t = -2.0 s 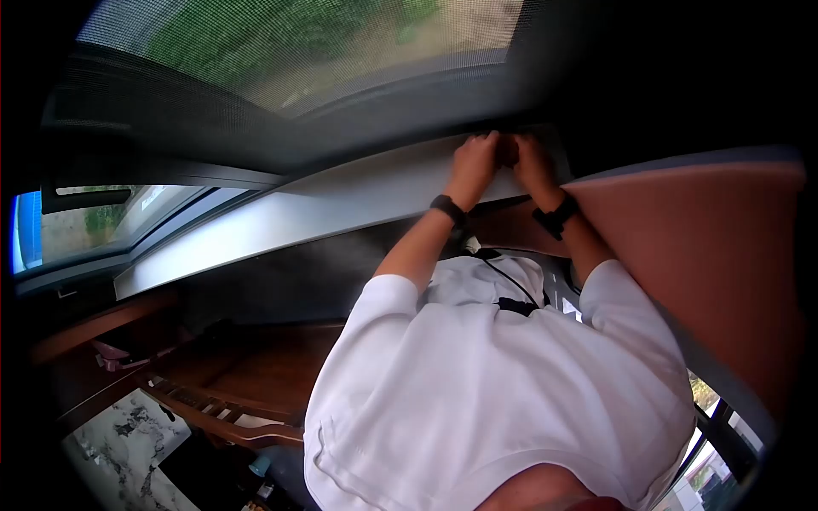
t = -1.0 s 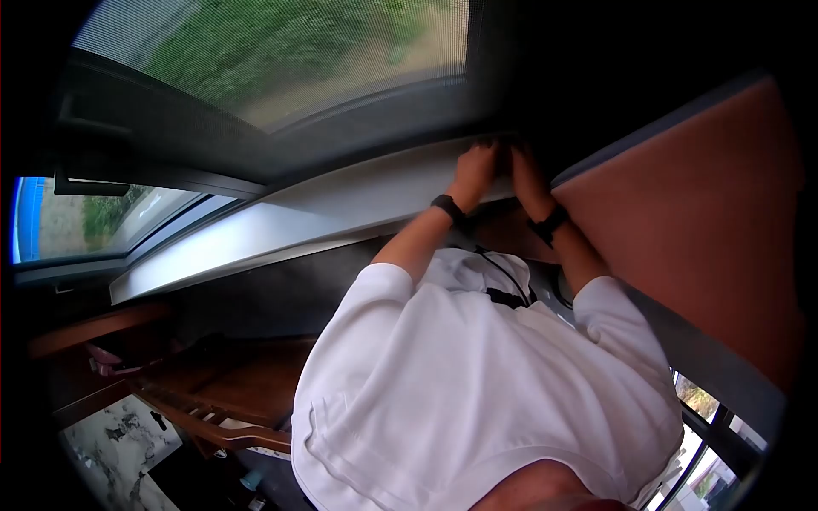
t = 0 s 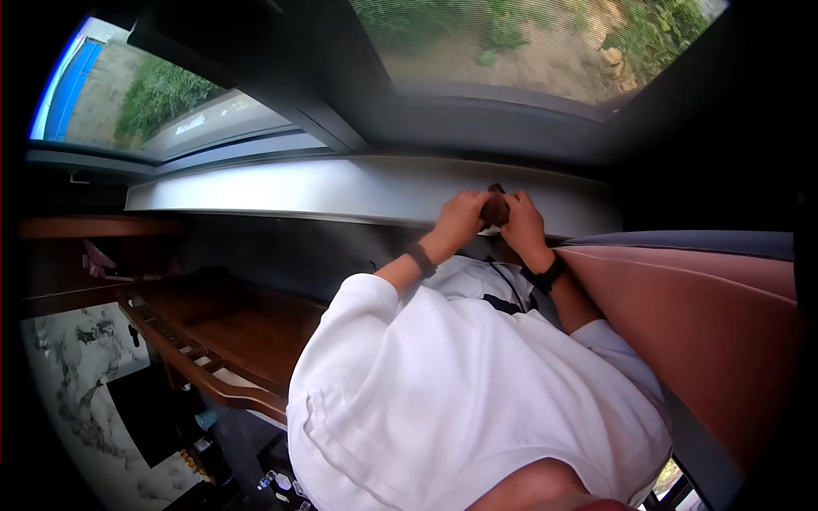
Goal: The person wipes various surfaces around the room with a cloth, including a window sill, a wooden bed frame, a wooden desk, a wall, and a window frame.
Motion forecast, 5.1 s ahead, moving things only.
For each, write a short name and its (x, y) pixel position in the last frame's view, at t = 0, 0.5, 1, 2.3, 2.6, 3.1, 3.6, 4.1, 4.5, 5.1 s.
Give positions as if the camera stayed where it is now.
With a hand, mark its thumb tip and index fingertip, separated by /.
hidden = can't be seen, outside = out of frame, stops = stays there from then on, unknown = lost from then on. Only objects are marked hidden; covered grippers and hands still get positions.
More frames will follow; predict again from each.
brown cloth: (495, 208) (364, 191) (294, 188) (264, 152) (304, 149) (314, 169) (218, 116) (239, 119) (195, 95) (200, 112)
left hand: (483, 218)/(490, 205) (356, 202)/(356, 185) (293, 196)/(296, 178) (258, 158)/(261, 140) (295, 153)/(302, 138) (299, 172)/(306, 157) (216, 121)/(204, 107) (232, 126)/(225, 112) (194, 107)/(181, 95) (197, 120)/(186, 108)
right hand: (504, 215)/(501, 200) (376, 201)/(371, 182) (296, 193)/(288, 174) (271, 161)/(271, 149) (309, 159)/(313, 148) (322, 182)/(325, 158) (233, 120)/(212, 99) (254, 123)/(242, 108) (212, 100)/(191, 88) (213, 114)/(197, 102)

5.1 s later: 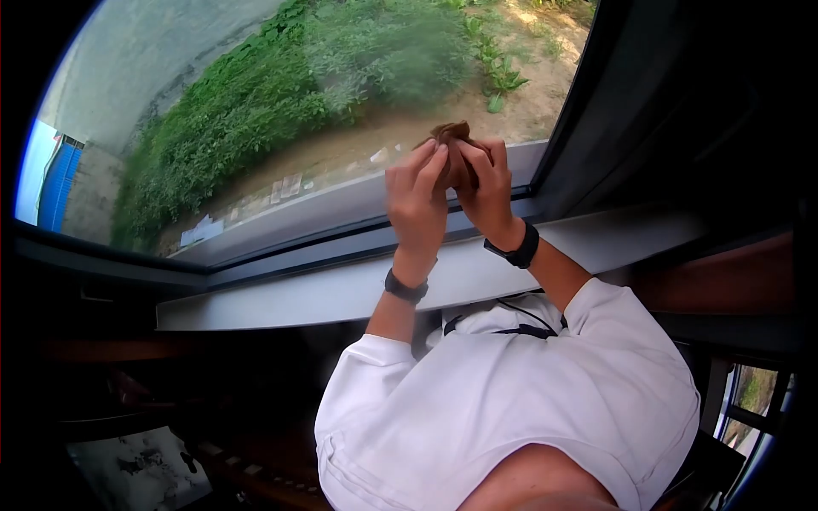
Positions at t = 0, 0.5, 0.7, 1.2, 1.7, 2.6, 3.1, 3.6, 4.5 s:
brown cloth: (454, 158) (510, 161) (471, 183) (589, 153) (583, 187) (576, 189) (326, 204) (195, 216) (202, 216)
left hand: (435, 174)/(446, 146) (487, 169)/(505, 149) (452, 194)/(464, 174) (558, 169)/(586, 137) (563, 197)/(583, 169) (555, 196)/(576, 171) (316, 221)/(306, 199) (199, 226)/(177, 216) (201, 221)/(182, 216)
right hand: (460, 167)/(456, 141) (508, 166)/(512, 142) (476, 189)/(473, 169) (582, 168)/(605, 138) (576, 199)/(590, 173) (563, 194)/(579, 171) (341, 208)/(323, 188) (210, 216)/(183, 207) (216, 211)/(192, 205)

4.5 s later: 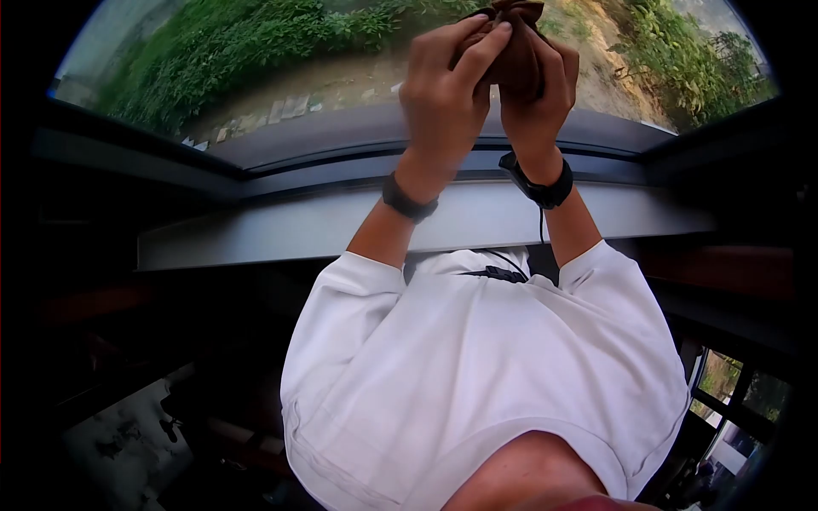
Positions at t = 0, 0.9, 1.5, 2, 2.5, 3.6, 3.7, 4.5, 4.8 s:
brown cloth: (514, 51) (462, 167) (425, 175) (521, 173) (497, 215) (473, 215) (474, 208) (338, 203) (299, 192)
left hand: (475, 56)/(507, 29) (449, 177)/(454, 153) (416, 186)/(420, 164) (509, 182)/(518, 161) (489, 232)/(494, 205) (469, 231)/(470, 207) (469, 225)/(469, 200) (335, 218)/(329, 190) (295, 208)/(289, 185)
right hand: (505, 57)/(520, 27) (465, 177)/(464, 154) (435, 184)/(428, 161) (523, 184)/(526, 160) (508, 225)/(504, 206) (488, 224)/(482, 206) (486, 218)/(481, 199) (351, 213)/(338, 190) (311, 197)/(296, 180)

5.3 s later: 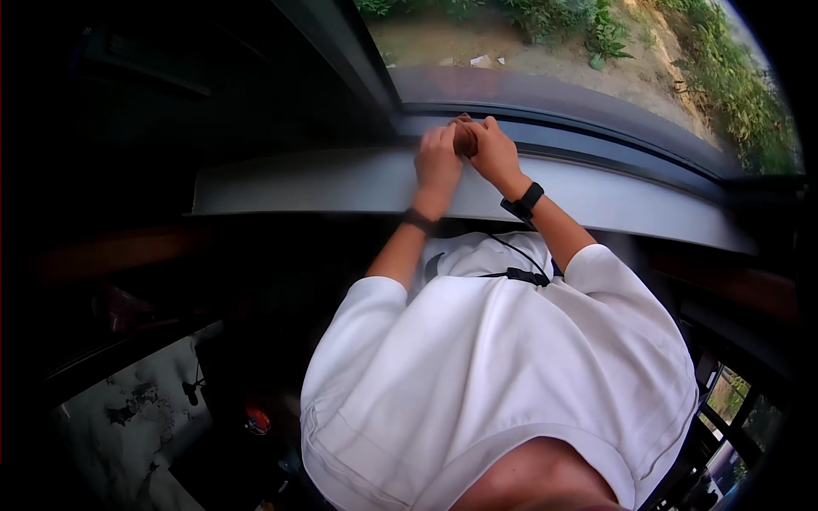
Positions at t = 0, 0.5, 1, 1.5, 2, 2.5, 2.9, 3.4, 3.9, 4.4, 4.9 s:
brown cloth: (464, 138) (568, 99) (505, 57) (561, 70) (468, 22) (433, 136) (459, 172) (447, 198) (509, 193) (507, 176) (535, 211)
left hand: (454, 149)/(455, 126) (542, 104)/(567, 75) (479, 67)/(495, 36) (530, 73)/(563, 50) (436, 38)/outside (422, 154)/(422, 126) (446, 185)/(449, 158) (435, 209)/(441, 186) (495, 206)/(505, 182) (498, 186)/(503, 165) (524, 223)/(535, 201)
right hand: (470, 149)/(462, 127) (564, 107)/(579, 75) (509, 66)/(511, 37) (555, 77)/(569, 51) (476, 37)/outside (441, 151)/(432, 125) (469, 181)/(462, 163) (460, 206)/(453, 191) (517, 207)/(516, 188) (518, 188)/(517, 178) (545, 222)/(541, 205)

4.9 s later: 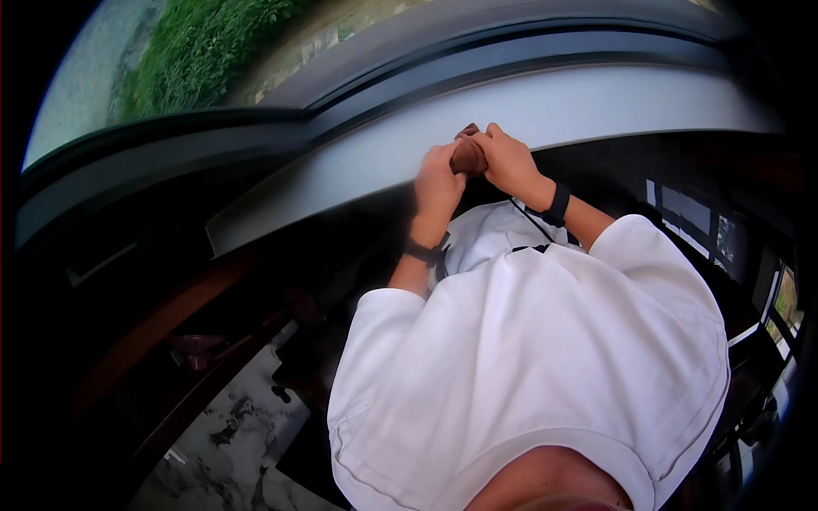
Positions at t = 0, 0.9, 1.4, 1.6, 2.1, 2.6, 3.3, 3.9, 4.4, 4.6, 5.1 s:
brown cloth: (468, 153) (387, 165) (295, 195) (312, 180) (246, 231) (277, 214) (237, 231) (157, 291) (165, 287) (155, 293) (164, 289)
left hand: (460, 171)/(461, 143) (388, 181)/(375, 158) (297, 205)/(288, 194) (314, 193)/(302, 177) (253, 238)/(244, 227) (278, 227)/(268, 214) (240, 243)/(229, 231) (163, 295)/(151, 301) (170, 289)/(157, 294) (160, 294)/(150, 298) (166, 291)/(160, 292)
right hand: (487, 160)/(473, 143) (399, 167)/(386, 154) (297, 205)/(291, 194) (315, 190)/(305, 170) (245, 237)/(241, 234) (286, 216)/(274, 205) (243, 231)/(234, 226) (164, 283)/(151, 287) (171, 283)/(158, 284) (160, 292)/(148, 293) (169, 285)/(157, 287)

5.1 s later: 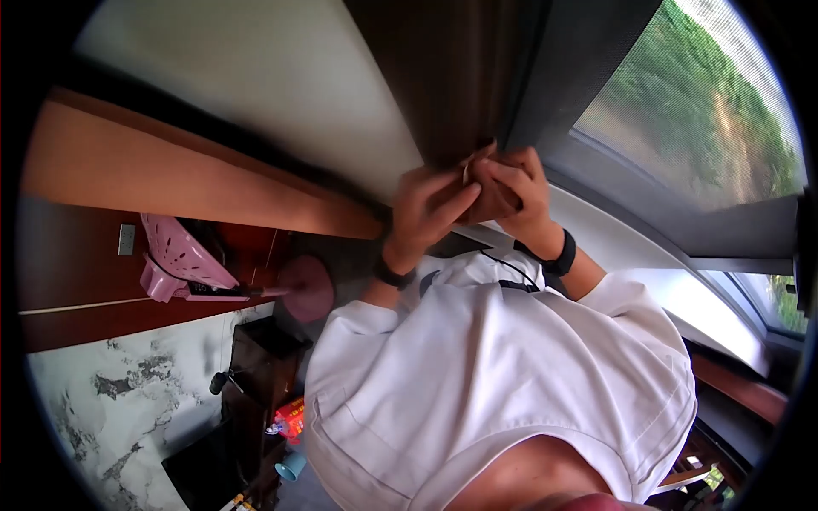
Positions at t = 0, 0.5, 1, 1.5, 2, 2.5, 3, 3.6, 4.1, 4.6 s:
brown cloth: (487, 188) (457, 183) (419, 196) (411, 318) (427, 414) (414, 463) (426, 445) (413, 465) (421, 451) (406, 468)
left hand: (469, 193)/(471, 178) (439, 175)/(439, 172) (410, 187)/(421, 178) (398, 315)/(416, 311) (419, 409)/(438, 415) (411, 456)/(422, 465) (418, 438)/(434, 445) (409, 457)/(422, 467) (413, 444)/(428, 453) (402, 461)/(413, 470)
right hand: (475, 189)/(482, 163) (462, 167)/(476, 162) (421, 190)/(425, 180) (407, 323)/(421, 317) (422, 413)/(435, 416) (408, 460)/(419, 464) (420, 448)/(434, 451) (405, 461)/(420, 469) (411, 451)/(425, 456) (401, 466)/(411, 472)

